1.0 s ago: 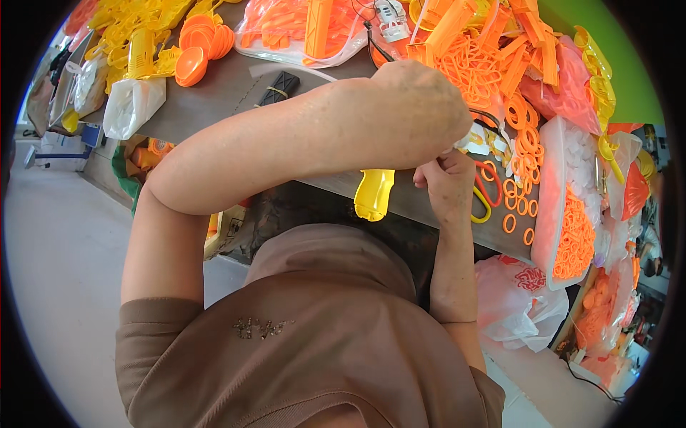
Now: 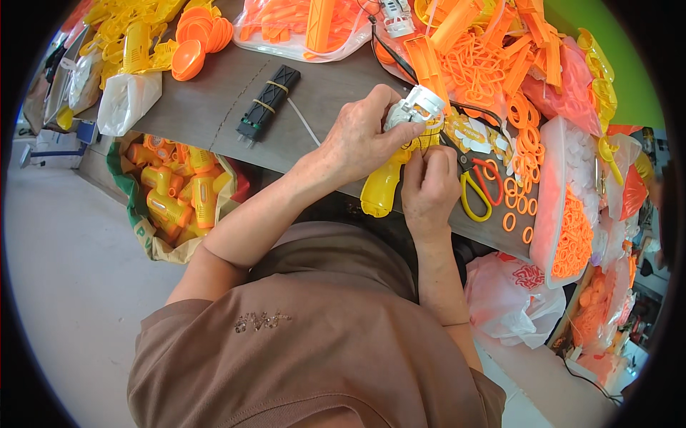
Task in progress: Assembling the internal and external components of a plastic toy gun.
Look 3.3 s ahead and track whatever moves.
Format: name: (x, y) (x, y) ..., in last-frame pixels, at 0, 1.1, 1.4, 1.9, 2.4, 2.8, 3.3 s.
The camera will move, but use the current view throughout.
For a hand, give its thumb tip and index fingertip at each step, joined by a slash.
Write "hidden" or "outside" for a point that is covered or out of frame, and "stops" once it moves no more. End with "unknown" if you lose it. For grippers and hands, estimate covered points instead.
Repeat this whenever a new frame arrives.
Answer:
white toy gun mechanism with tube: (418, 109) (427, 115) (430, 117) (444, 119) (451, 133) (458, 139) (443, 127)
yellow toy gun half shell: (399, 158) (400, 156) (397, 130) stops
long orange plastic piece: (427, 65) (427, 65) (427, 65) (427, 65) (443, 99) (415, 104) (371, 114)
right hand: (418, 151)/(423, 159) (412, 176)/(417, 149) (414, 176)/(419, 148) (452, 122)/(463, 97) (466, 139)/(475, 113) (476, 148)/(480, 120) (456, 131)/(465, 117)

